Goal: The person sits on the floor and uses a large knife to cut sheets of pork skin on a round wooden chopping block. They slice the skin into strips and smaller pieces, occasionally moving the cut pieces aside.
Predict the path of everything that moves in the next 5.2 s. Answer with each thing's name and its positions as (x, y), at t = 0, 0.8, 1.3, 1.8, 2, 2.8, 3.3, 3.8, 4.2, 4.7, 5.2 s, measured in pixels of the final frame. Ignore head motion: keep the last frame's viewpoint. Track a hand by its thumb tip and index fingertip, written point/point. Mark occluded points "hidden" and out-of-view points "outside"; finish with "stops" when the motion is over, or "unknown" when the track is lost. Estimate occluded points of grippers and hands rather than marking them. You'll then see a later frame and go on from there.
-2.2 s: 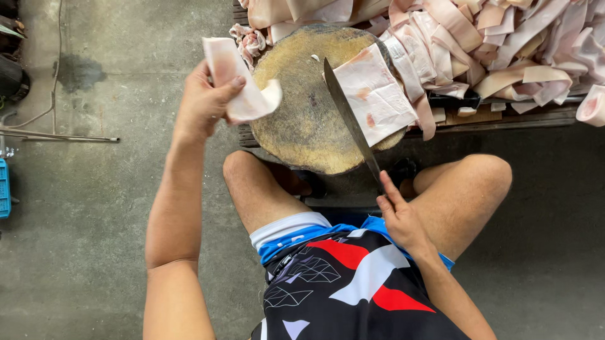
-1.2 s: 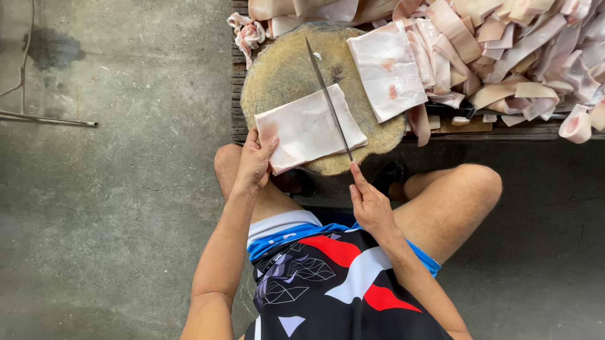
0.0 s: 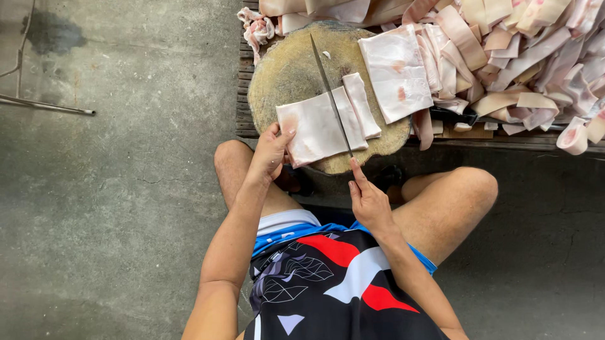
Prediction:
large knife: (337, 113) (355, 110) (341, 122) (363, 120) (364, 118) (337, 118) (335, 96) (321, 125) (314, 132) (331, 124) (359, 118)
long folded sheet of pork skin: (318, 127) (307, 130) (311, 132) (312, 132) (319, 130) (311, 138) (310, 134) (310, 137) (304, 149) (315, 145) (309, 136)
pork skin strip: (361, 106) (374, 97) (381, 94) (381, 94) (381, 94) (381, 94) (381, 94) (381, 94) (381, 94) (381, 94) (390, 86)
pork skin strip: hidden (360, 112) (368, 109) (368, 109) (368, 109) (368, 109) (368, 109) (368, 109) (368, 109) (368, 109) (382, 98)
pork skin strip with a red patch: hidden hidden hidden hidden hidden hidden hidden hidden (331, 127) (331, 127) (365, 100)
left hand: (292, 130)/(293, 125) (286, 131)/(287, 122) (287, 137)/(288, 127) (287, 137)/(289, 127) (302, 149)/(294, 124) (295, 145)/(269, 119) (289, 136)/(272, 115) (291, 141)/(274, 122) (305, 142)/(284, 123) (320, 149)/(300, 109) (302, 107)/(302, 104)
right hand: (349, 180)/(355, 152) (369, 177)/(375, 151) (356, 192)/(361, 164) (373, 186)/(381, 159) (370, 185)/(380, 157) (361, 193)/(363, 167) (363, 204)/(370, 170) (345, 193)/(348, 167) (343, 199)/(338, 175) (346, 184)/(352, 155) (377, 177)/(385, 150)

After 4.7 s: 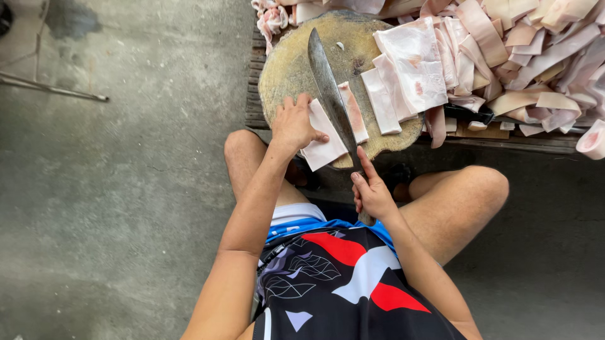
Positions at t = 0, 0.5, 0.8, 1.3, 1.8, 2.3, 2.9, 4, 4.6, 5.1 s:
large knife: (339, 117) (368, 111) (379, 108) (325, 111) (390, 94) (328, 114) (328, 109) (332, 103) (324, 103) (331, 103)
long folded sheet of pork skin: (322, 138) (317, 129) (326, 128) (322, 124) (325, 124) stops
folded pork skin sheet with red spots: (413, 66) (413, 66) (424, 55) (411, 50) stops
pork skin strip: (393, 87) (401, 79) (416, 79) (400, 71) stops
pork skin strip: (381, 101) (392, 91) (405, 88) (394, 86) stops
pork skin strip with a red patch: (354, 112) (375, 92) (390, 86) (370, 82) stops
left hand: (327, 143)/(309, 101) (310, 100)/(310, 97) (306, 112)/(319, 98) (299, 104)/(299, 102) (299, 106)/(301, 105) (298, 104)/(301, 103) stops
right hand: (353, 178)/(359, 149) (384, 172)/(394, 144) (384, 165)/(396, 137) (348, 189)/(350, 162) (383, 208)/(407, 184) (351, 184)/(351, 159) (349, 181)/(351, 156) (355, 179)/(359, 151) (347, 183)/(351, 156) (353, 184)/(356, 157)

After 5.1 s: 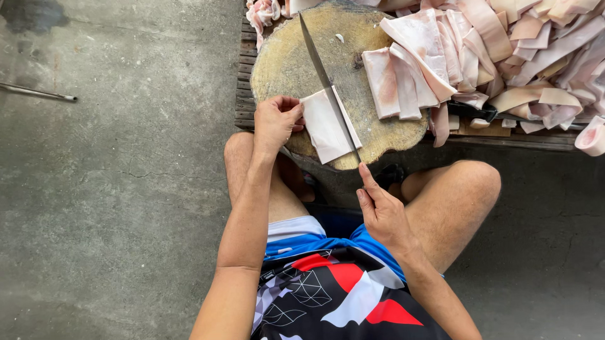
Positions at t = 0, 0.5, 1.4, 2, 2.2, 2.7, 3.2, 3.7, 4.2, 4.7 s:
large knife: (337, 109) (329, 110) (346, 126) (336, 106) (416, 101) (325, 118) (425, 122) (392, 126) (382, 127) (337, 135)
long folded sheet of pork skin: (330, 126) (331, 126) (322, 131) (325, 127) (325, 127) (321, 137) (358, 83) (381, 92) stops
narrow pork skin strip: hidden hidden hidden hidden hidden (338, 129) (338, 129) (342, 141) (345, 127) (313, 133)
left hand: (301, 104)/(301, 104) (301, 105)/(302, 105) (304, 108)/(303, 110) (292, 114)/(290, 106) (284, 123)/(283, 117) (319, 124)/(303, 101) (365, 100)/(362, 89) (319, 133)/(323, 128) (334, 132)/(346, 124) (292, 146)/(291, 131)
right hand: (359, 193)/(363, 165) (351, 190)/(353, 162) (364, 188)/(368, 158) (358, 192)/(363, 163) (382, 222)/(406, 203) (345, 193)/(347, 167) (405, 197)/(428, 166) (389, 190)/(395, 165) (384, 188)/(390, 164) (358, 204)/(361, 178)

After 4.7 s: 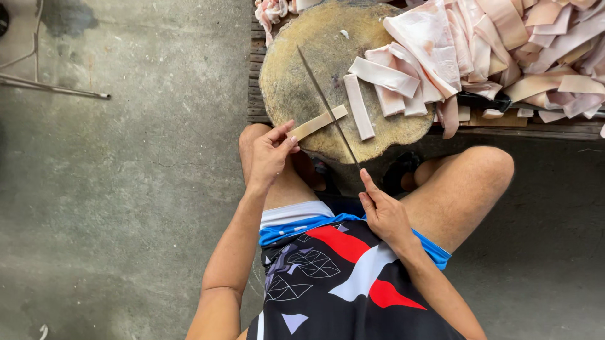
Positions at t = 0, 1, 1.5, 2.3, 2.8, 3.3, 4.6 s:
large knife: (337, 125) (328, 110) (327, 113) (430, 91) (489, 92) (472, 98) (443, 112)
narrow pork skin strip: (358, 107) (358, 107) (358, 107) (358, 107) (358, 107) (358, 107) (373, 112)
narrow pork skin strip: (317, 124) (313, 123) (305, 129) (355, 97) hidden hidden hidden
left hand: (295, 137)/(294, 122) (287, 133)/(288, 126) (288, 136)/(288, 130) (349, 106)/(352, 91) (383, 98)/(424, 73) (379, 113)/(386, 86) (368, 120)/(372, 85)
right hand: (361, 194)/(363, 168) (358, 209)/(361, 185) (358, 214)/(362, 189) (418, 185)/(439, 157) (455, 173)/(482, 148) (446, 173)/(468, 147) (431, 178)/(448, 148)

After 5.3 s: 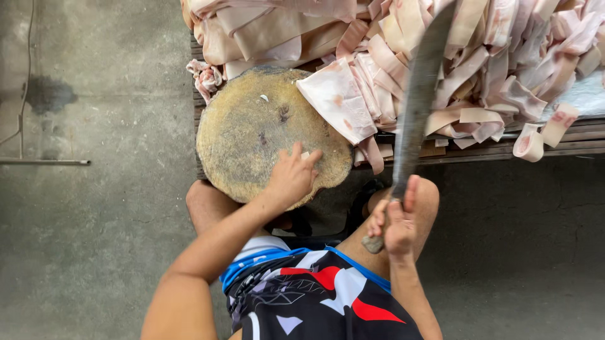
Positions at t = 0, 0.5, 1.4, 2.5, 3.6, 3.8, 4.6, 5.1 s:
large knife: (412, 123) (423, 118) (315, 125) (315, 137) (292, 150) (302, 128) (355, 126) (294, 148)
folded pork skin sheet with red spots: (337, 100) (337, 100) (286, 149) (274, 154) (282, 154) (277, 150) (280, 153) (272, 152)
pork skin strip: hidden hidden hidden (314, 140) (326, 125) stops
left hand: (314, 173)/(318, 154) (368, 76)/(370, 54) (259, 164)/(252, 151) (242, 156)/(239, 146) (251, 158)/(252, 154) (253, 152)/(254, 148) (255, 155)/(255, 151) (255, 146)/(247, 138)
right hand: (394, 203)/(413, 177) (395, 206)/(418, 180) (334, 206)/(338, 178) (331, 196)/(335, 169) (310, 205)/(309, 178) (317, 195)/(321, 167) (324, 240)/(322, 233) (314, 202)/(319, 173)

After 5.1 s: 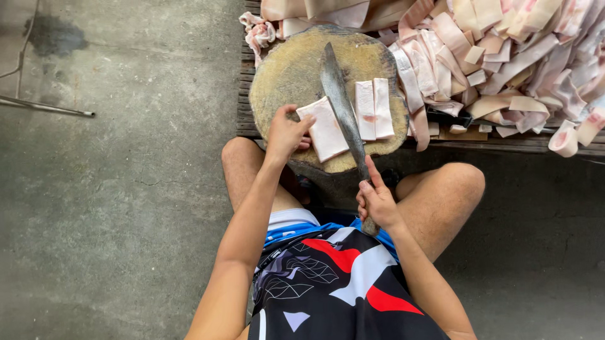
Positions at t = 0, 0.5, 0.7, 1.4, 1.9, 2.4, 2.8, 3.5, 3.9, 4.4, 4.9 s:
large knife: (348, 127) (348, 131) (352, 127) (325, 129) (343, 135) (453, 127) (472, 134) (394, 123) (400, 127) (463, 115) outside
folded pork skin sheet with red spots: (322, 129) (297, 119) (321, 134) (318, 139) (329, 126) hidden hidden hidden hidden hidden hidden
pork skin strip: (383, 108) (383, 108) (383, 108) (383, 108) (383, 108) (387, 123) (364, 139) (349, 127) (386, 81) hidden hidden
pork skin strip with a red spot: (365, 110) (365, 110) (365, 110) (365, 110) (365, 110) (372, 125) (359, 141) (346, 128) (386, 81) hidden hidden
pork skin strip: hidden (350, 116) (352, 115) (352, 115) (352, 115) (356, 131) (356, 141) (345, 128) (389, 80) hidden hidden
left hand: (309, 120)/(298, 111) (293, 127)/(294, 120) (313, 127)/(313, 130) (297, 142)/(290, 129) (326, 131)/(319, 123) (330, 152)/(404, 149) (356, 153)/(387, 140) (355, 133)/(360, 119) (399, 100)/(395, 78) (471, 18)/(470, 16) outside
right hand: (362, 184)/(367, 157) (365, 196)/(370, 168) (368, 190)/(372, 164) (346, 200)/(346, 175) (358, 184)/(362, 155) (425, 194)/(420, 190) (439, 195)/(435, 190) (393, 164)/(385, 161) (401, 176)/(396, 184) (442, 180)/(441, 183) (407, 40)/(403, 48)

